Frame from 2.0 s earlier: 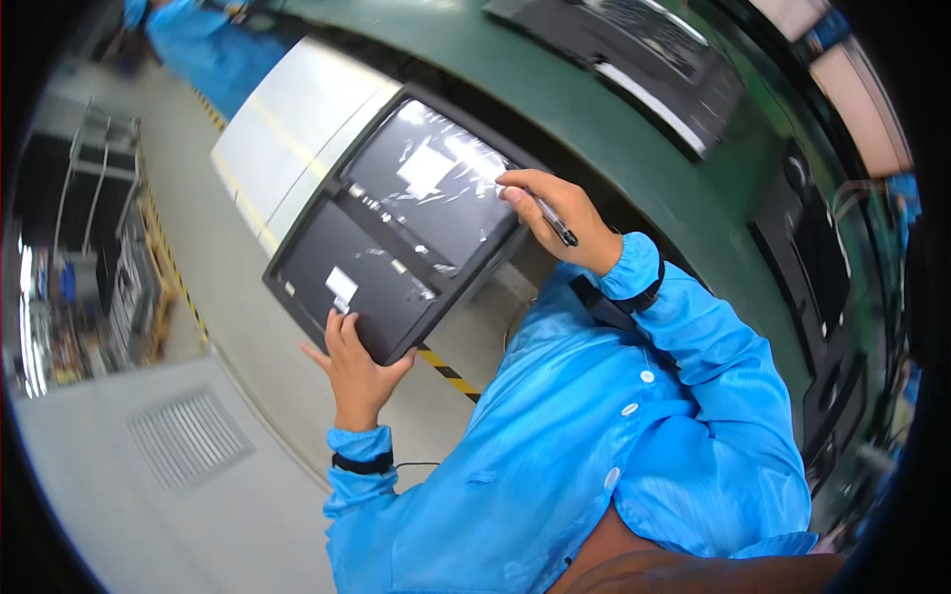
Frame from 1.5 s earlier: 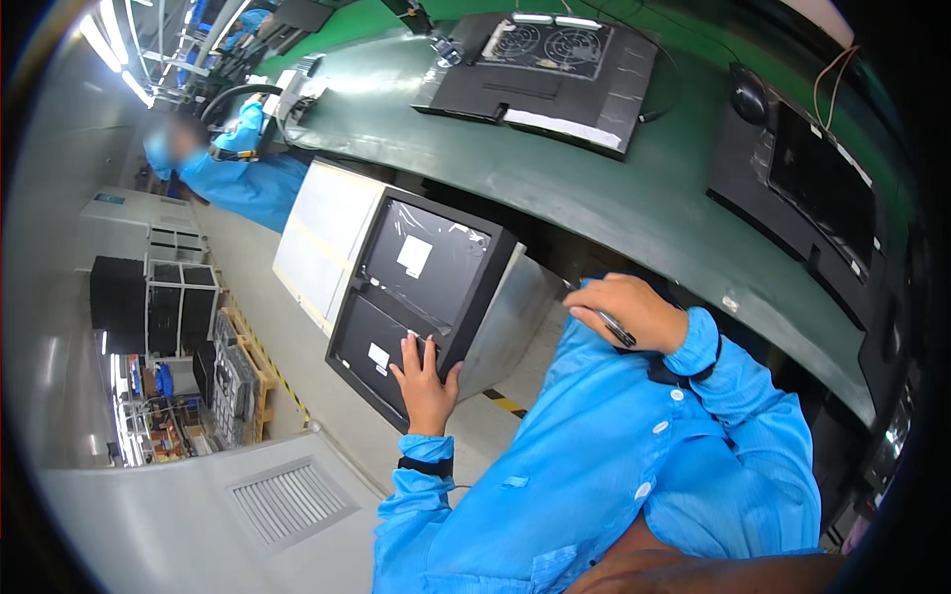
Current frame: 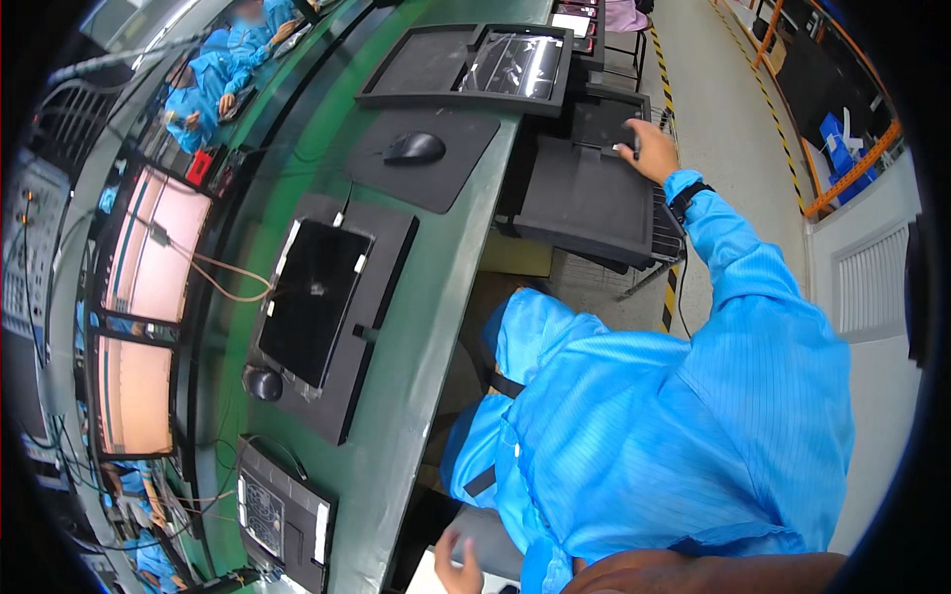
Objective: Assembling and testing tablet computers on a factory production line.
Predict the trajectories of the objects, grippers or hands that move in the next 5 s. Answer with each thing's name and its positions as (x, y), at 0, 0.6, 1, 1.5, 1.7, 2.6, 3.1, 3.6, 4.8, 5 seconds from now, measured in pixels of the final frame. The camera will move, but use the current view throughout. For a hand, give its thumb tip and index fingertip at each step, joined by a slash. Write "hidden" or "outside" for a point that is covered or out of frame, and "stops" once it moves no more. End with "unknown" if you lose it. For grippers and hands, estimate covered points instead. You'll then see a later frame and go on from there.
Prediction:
black pen: (636, 144) (591, 112) (577, 127) (535, 175) (492, 224) outside (326, 509) (312, 500) stops
black foam tray: (587, 186) (589, 194) (634, 220) (400, 291) (317, 535) outside stops
film-wrapped tablet: (602, 123) (619, 111) (689, 101) outside (258, 205) outside outside (338, 584) (400, 570) (398, 564)
black USB cable: (296, 483) (296, 483) (296, 483) (296, 483) (296, 483) (296, 483) (296, 483) (302, 473) (272, 555) (269, 552)
left hand: (463, 543)/(442, 534) (555, 223)/(559, 253) (603, 249)/(615, 268) (389, 461)/(384, 429) outside outside outside outside (434, 572)/(424, 567) (428, 569)/(421, 564)
right hand: (621, 144)/(631, 120) (591, 122)/(585, 111) (729, 124)/(715, 105) (636, 10)/outside (399, 163)/(365, 141) (370, 572)/(351, 584) (354, 468)/(330, 477) (316, 457)/(306, 457) (360, 521)/(357, 543) (361, 526)/(353, 539)

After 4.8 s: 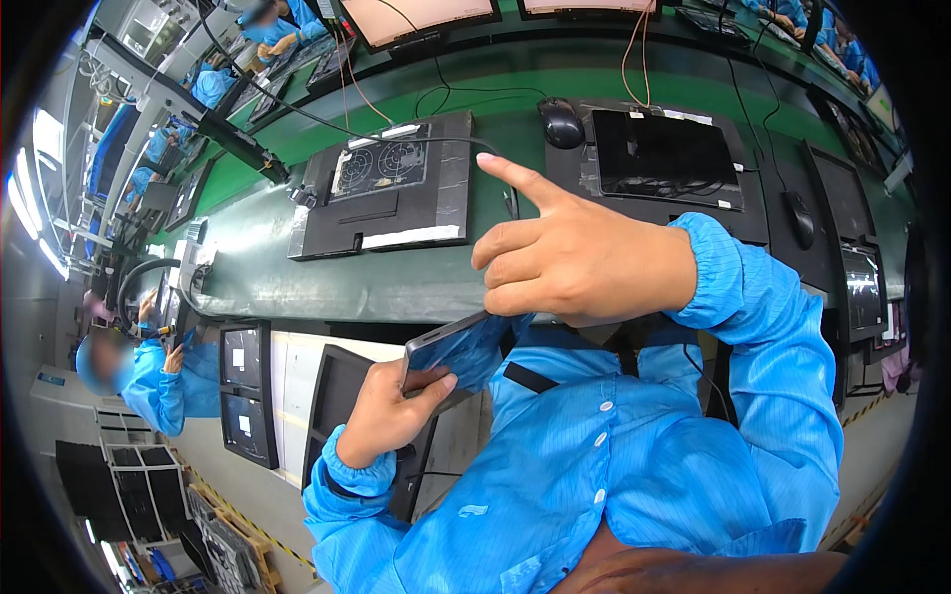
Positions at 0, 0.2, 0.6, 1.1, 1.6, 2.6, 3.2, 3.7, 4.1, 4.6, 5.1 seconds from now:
film-wrapped tablet: (458, 349) (455, 341) (424, 287) (387, 176) stops
black USB cable: (508, 200) (489, 192) (456, 198) (476, 153) (469, 156) stops
left hand: (449, 381)/(444, 365) (444, 370)/(439, 357) (412, 308)/(410, 283) (372, 245)/(324, 204) (378, 229)/(340, 197) (100, 290)/(99, 291) (319, 205)/(283, 190) (313, 196)/(296, 185) (313, 199)/(296, 188) (311, 198)/(292, 187) (315, 195)/(281, 188)
right hand: (535, 290)/(510, 297) (515, 289)/(502, 287) (474, 263)/(462, 252) (442, 170)/(439, 170) (439, 215)/(444, 174) (584, 395)/(571, 374) (485, 317)/(481, 310) (492, 319)/(489, 313) stops

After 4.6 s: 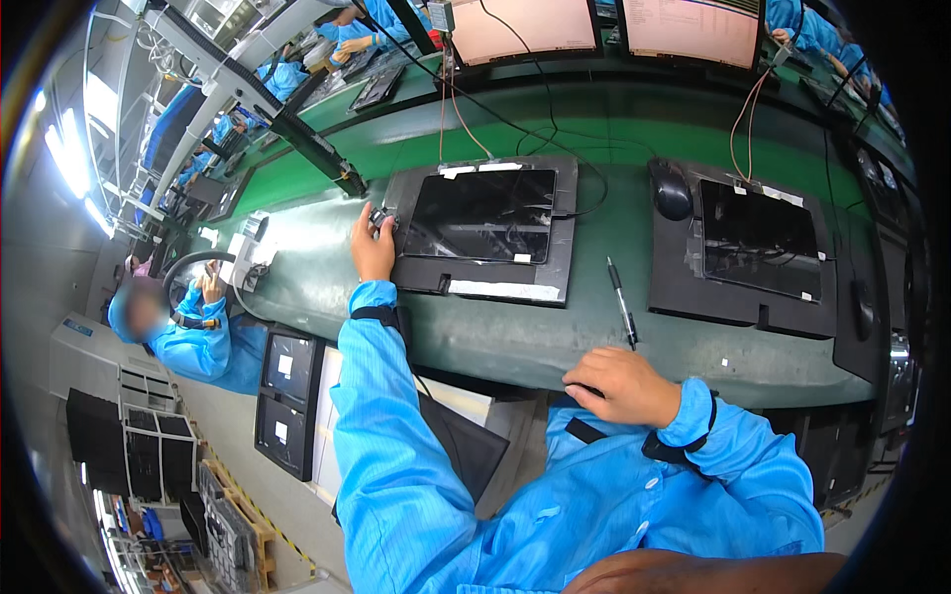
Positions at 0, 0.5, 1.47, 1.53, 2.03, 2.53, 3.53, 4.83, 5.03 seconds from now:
black foam tray: hidden hidden hidden hidden hidden hidden (868, 182) (845, 161) (863, 170)
film-wrapped tablet: (759, 241) (759, 241) (774, 235) (769, 246) (431, 426) (406, 443) (491, 450) stops
film-wrapped tablet: hidden hidden hidden hidden hidden hidden (850, 169) (810, 144) (826, 149)
film-wrapped tablet: hidden hidden hidden hidden hidden hidden (888, 192) (862, 163) (886, 213)
black USB cable with white plug: hidden hidden (832, 249) (835, 245) hidden hidden (797, 342) stops
left hand: (388, 218)/(368, 203) (394, 216)/(356, 201) (779, 304)/(780, 252) (775, 286)/(781, 246) (373, 443)/(367, 415) (379, 455)/(375, 449) (571, 429)/(558, 403) (678, 389)/(684, 383) (680, 384)/(684, 379)
right hand: (574, 392)/(573, 385) (570, 390)/(569, 381) (830, 255)/(832, 252) (833, 250)/(837, 246) (793, 309)/(792, 275) (798, 299)/(803, 280) (844, 313)/(853, 290) (856, 169)/(847, 183) (869, 171)/(858, 168)

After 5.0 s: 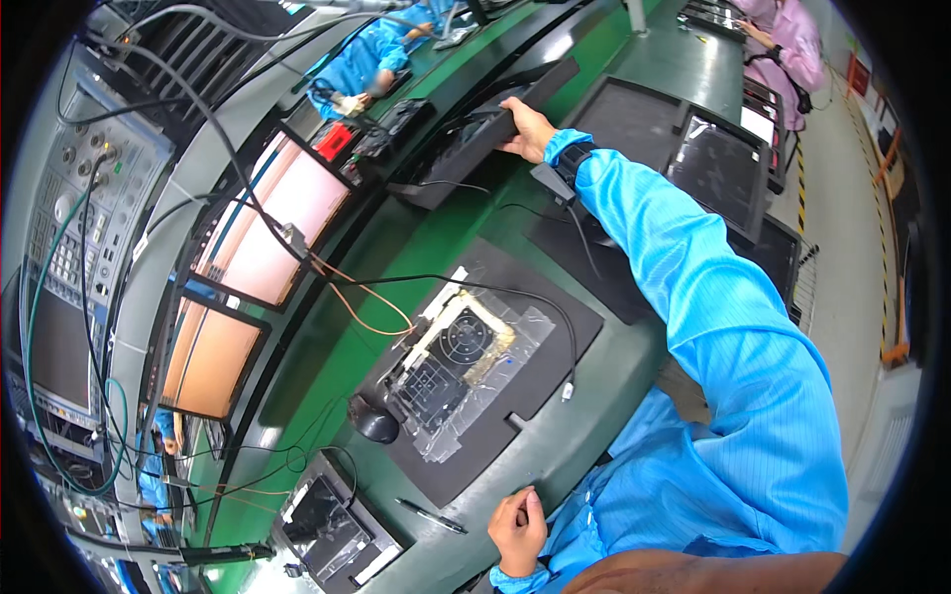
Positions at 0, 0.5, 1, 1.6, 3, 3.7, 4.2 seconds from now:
black foam tray: (483, 137) (666, 130) (668, 139) stops
film-wrapped tablet: (453, 156) (621, 105) (616, 107) (603, 173) (430, 520) (461, 401) (464, 366)
film-wrapped tablet: (550, 106) (723, 139) hidden hidden (718, 155) stops
black USB cable with white plug: (568, 388) (568, 388) (568, 388) (568, 388) (513, 519) (533, 307) (526, 282)
left hand: (532, 493)/(531, 489) (533, 489)/(532, 485) (538, 490)/(535, 486) (531, 499)/(510, 440) (430, 551)/(430, 528) (527, 474)/(550, 467) (482, 433)/(412, 406)
right hand: (501, 105)/(494, 115) (646, 139)/(635, 146) (653, 85)/(658, 96) (657, 130)/(645, 132) (522, 514)/(513, 503) (534, 327)/(517, 332) (518, 306)/(513, 312)

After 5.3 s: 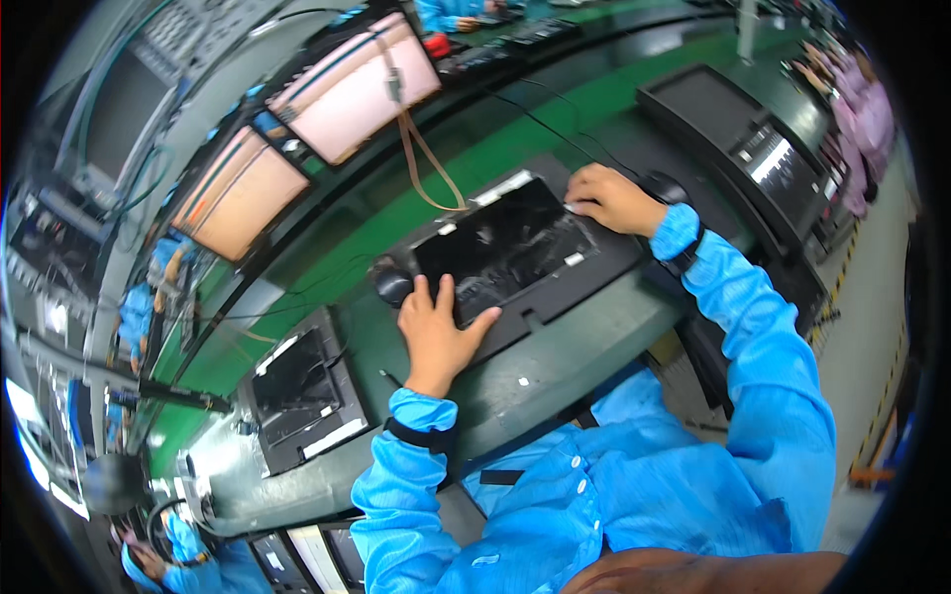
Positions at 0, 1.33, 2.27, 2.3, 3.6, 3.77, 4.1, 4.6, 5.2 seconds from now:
film-wrapped tablet: (294, 388) (294, 388) (294, 388) (294, 388) (282, 403) (261, 493) outside outside hidden
black USB cable: hidden (337, 362) (337, 362) (337, 362) (325, 338) (355, 349) stops
black computer mouse: (392, 284) (392, 284) (392, 284) (392, 284) (392, 284) (395, 271) (400, 251) (397, 267) (396, 298)
left hand: (492, 314)/(445, 279) (426, 401)/(420, 405) (434, 527)/(398, 525) (433, 526)/(398, 523) (297, 431)/(282, 407) (284, 519)/(272, 513) outside outside (434, 423)/(427, 411)
right hand: (577, 210)/(572, 202) (549, 362)/(538, 349) (518, 414)/(514, 407) (519, 414)/(515, 408) (318, 371)/(310, 329) (358, 299)/(349, 265) (389, 264)/(385, 234) (387, 281)/(381, 260) (384, 316)/(378, 288)

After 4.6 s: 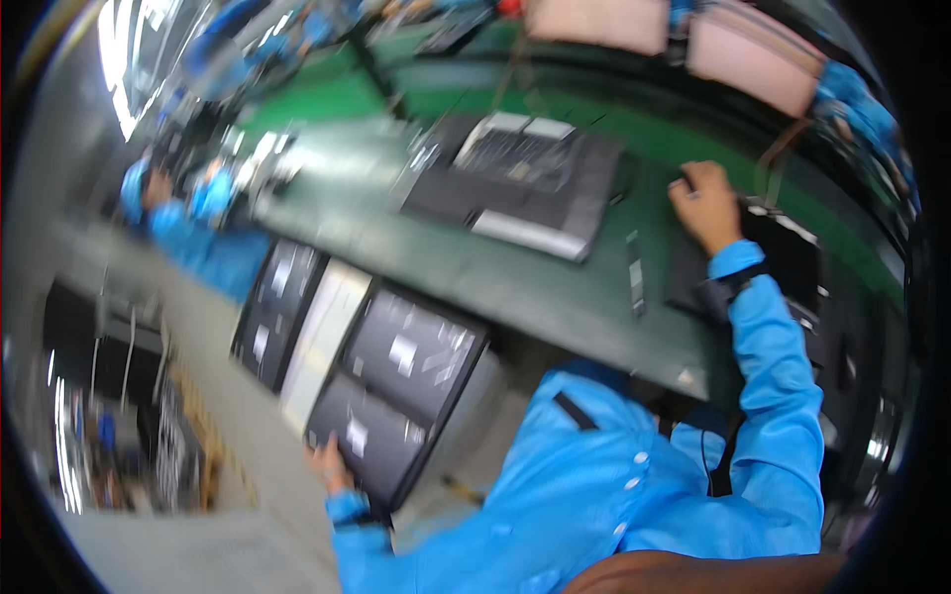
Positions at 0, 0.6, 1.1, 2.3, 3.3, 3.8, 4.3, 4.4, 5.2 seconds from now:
film-wrapped tablet: (877, 443) (877, 443) hidden (674, 301) (559, 370) (555, 376) (560, 342) (551, 313) (531, 160)
black USB cable: (618, 195) (618, 195) (618, 195) (618, 195) (646, 259) (646, 273) (616, 272) (618, 250) (619, 184)
black computer mouse: (692, 184) (707, 207) (704, 200) stops
left hand: (334, 433)/(312, 427) (628, 317)/(637, 303) (619, 281)/(616, 273) (621, 354)/(626, 333) (515, 404)/(510, 396) (518, 403)/(517, 390) (505, 363)/(508, 343) (503, 325)/(507, 299) (488, 207)/(468, 158)
right hand: (681, 184)/(688, 167) (700, 209)/(712, 187) (855, 424)/(866, 416) (753, 135)/(722, 183) (650, 331)/(624, 323) (640, 336)/(626, 331) (603, 330)/(602, 303) (596, 303)/(587, 303) (568, 214)/(597, 207)

